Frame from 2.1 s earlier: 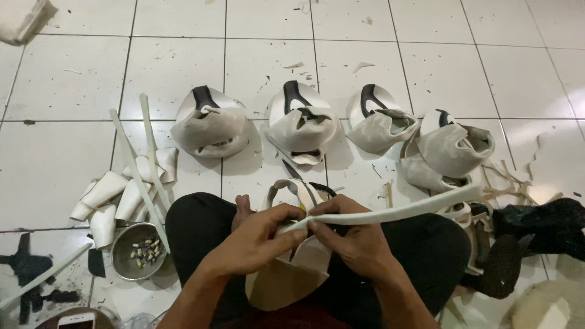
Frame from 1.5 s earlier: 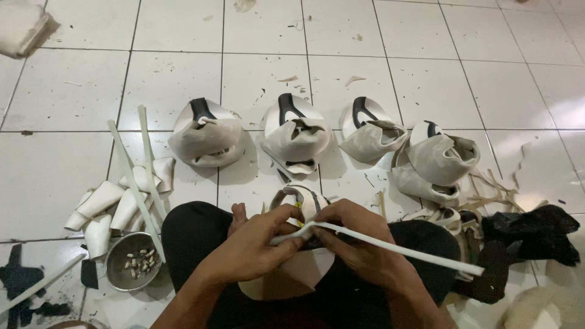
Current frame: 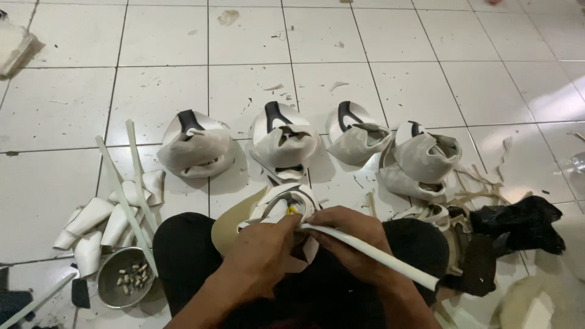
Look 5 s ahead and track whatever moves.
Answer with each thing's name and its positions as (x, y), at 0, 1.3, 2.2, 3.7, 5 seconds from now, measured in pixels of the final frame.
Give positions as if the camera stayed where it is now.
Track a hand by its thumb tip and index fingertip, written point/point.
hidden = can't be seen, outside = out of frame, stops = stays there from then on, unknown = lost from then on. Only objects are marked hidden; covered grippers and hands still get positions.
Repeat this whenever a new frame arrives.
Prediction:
long white foam strip: (352, 241) (314, 241) (301, 234) (296, 228) (276, 238)
left hand: (283, 259)/(297, 234) (279, 244)/(284, 226) (282, 242)/(282, 233) (276, 251)/(287, 223) (269, 251)/(274, 237)
right hand: (315, 240)/(311, 228) (291, 243)/(287, 235) (286, 238)/(285, 233) (289, 238)/(283, 231) (275, 247)/(272, 240)

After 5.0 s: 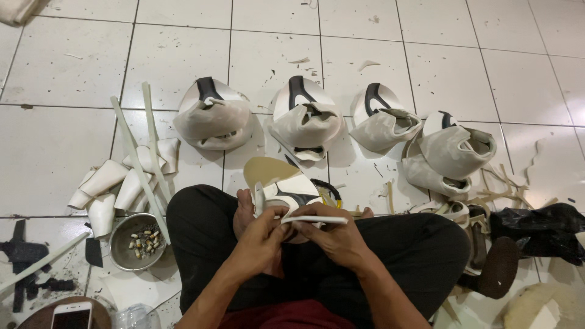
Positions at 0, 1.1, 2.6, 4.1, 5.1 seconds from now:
white and black shoe upper with tan toe lining: (287, 194) (304, 191) (309, 194) (328, 221) (326, 255)
long white foam strip: (297, 218) (301, 210) (302, 226) (314, 226) (311, 223)
left hand: (287, 231)/(293, 217) (297, 233)/(301, 209) (303, 243)/(308, 231) (308, 248)/(320, 234) (312, 246)/(312, 249)
right hand: (297, 228)/(293, 221) (313, 224)/(311, 215) (314, 238)/(309, 227) (332, 244)/(330, 241) (322, 228)/(317, 220)

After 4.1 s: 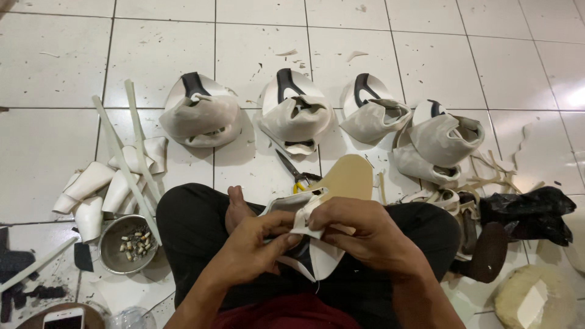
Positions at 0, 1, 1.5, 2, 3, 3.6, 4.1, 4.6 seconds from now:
white and black shoe upper with tan toe lining: (315, 215) (315, 249) (315, 252) (321, 251) (291, 187) (282, 217) (243, 208) (225, 200)
long white foam strip: (302, 221) (299, 218) (297, 223) (300, 218) (306, 157) (283, 174) (238, 166) (220, 158)
left hand: (297, 244)/(309, 228) (300, 241)/(301, 244) (299, 236)/(308, 237) (301, 235)/(308, 239) (232, 198)/(227, 182) (272, 216)/(270, 194) (228, 204)/(230, 199) (207, 200)/(217, 194)
right hand: (320, 238)/(317, 235) (310, 223)/(305, 215) (312, 223)/(308, 223) (314, 217)/(307, 218) (327, 182)/(329, 174) (323, 177)/(314, 171) (318, 204)/(320, 196) (312, 204)/(325, 204)

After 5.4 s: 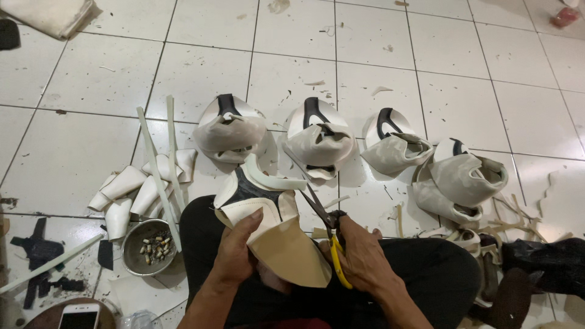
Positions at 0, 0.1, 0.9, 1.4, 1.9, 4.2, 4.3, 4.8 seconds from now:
white and black shoe upper with tan toe lining: (267, 219) (271, 223) (279, 228) (267, 222) (263, 216) (319, 225) (314, 228) (300, 219)
long white foam strip: (267, 181) (270, 183) (277, 185) (274, 184) (277, 186) (346, 205) (340, 215) (318, 221)
scissors with yellow and black handles: (329, 224) (328, 225) (327, 223) (331, 227) (338, 230) (362, 191) stops
left hand: (259, 218)/(268, 206) (262, 220)/(271, 208) (270, 218)/(281, 216) (264, 233)/(267, 219) (265, 239)/(267, 221) (328, 288)/(339, 233) (301, 245)/(309, 230) (295, 235)/(294, 207)
right hand: (325, 247)/(341, 248) (322, 246)/(341, 246) (318, 244)/(342, 243) (325, 248)/(350, 245) (335, 256)/(355, 245) (354, 224)/(351, 230) (345, 240)/(343, 237) (341, 242)/(342, 246)

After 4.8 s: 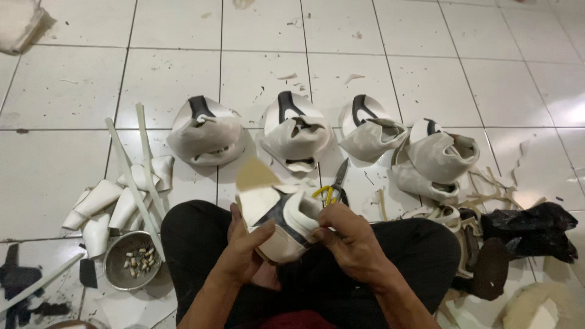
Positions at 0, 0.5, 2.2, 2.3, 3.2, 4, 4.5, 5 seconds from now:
white and black shoe upper with tan toe lining: (278, 216) (270, 208) (297, 220) (308, 215) (324, 208) (349, 228) (346, 229) (355, 263)
long white foam strip: (296, 216) (305, 215) (293, 234) (300, 251) (295, 239) (341, 235) (322, 220) (323, 233)
left hand: (275, 232)/(273, 204) (288, 241)/(287, 221) (268, 237)/(270, 208) (276, 243)/(285, 219) (299, 217)/(302, 226) (328, 268)/(327, 258) (323, 248)/(329, 238) (314, 248)/(321, 238)
right hand: (318, 235)/(320, 237) (315, 232)/(315, 234) (348, 229)/(313, 213) (354, 221)/(327, 204) (338, 244)/(329, 211) (362, 215)/(348, 214) (387, 222)/(336, 214) (373, 257)/(379, 239)

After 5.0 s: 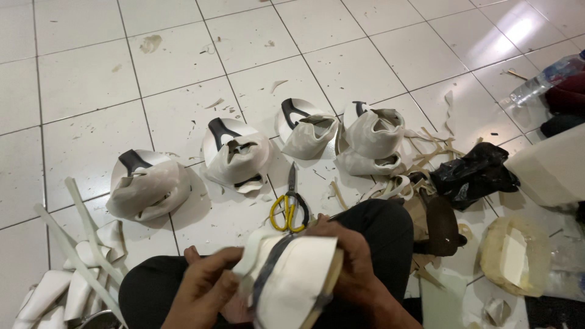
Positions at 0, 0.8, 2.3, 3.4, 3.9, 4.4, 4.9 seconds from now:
white and black shoe upper with tan toe lining: (289, 276) (302, 269) (276, 292) (265, 274) (279, 243) (289, 200) (290, 87)
long white foam strip: (250, 258) (273, 251) hidden hidden hidden hidden hidden
left hand: (241, 278)/(254, 261) (259, 285)/(268, 270) (251, 262)/(263, 262) (191, 250)/(243, 236) (201, 245)/(244, 248) (195, 252)/(241, 244) (248, 247)/(273, 239)
right hand: (304, 264)/(306, 243) (314, 237)/(311, 238) (291, 274)/(280, 285) (294, 256)/(280, 229) (322, 212)/(311, 195) (320, 169)/(316, 161) (322, 85)/(324, 85)

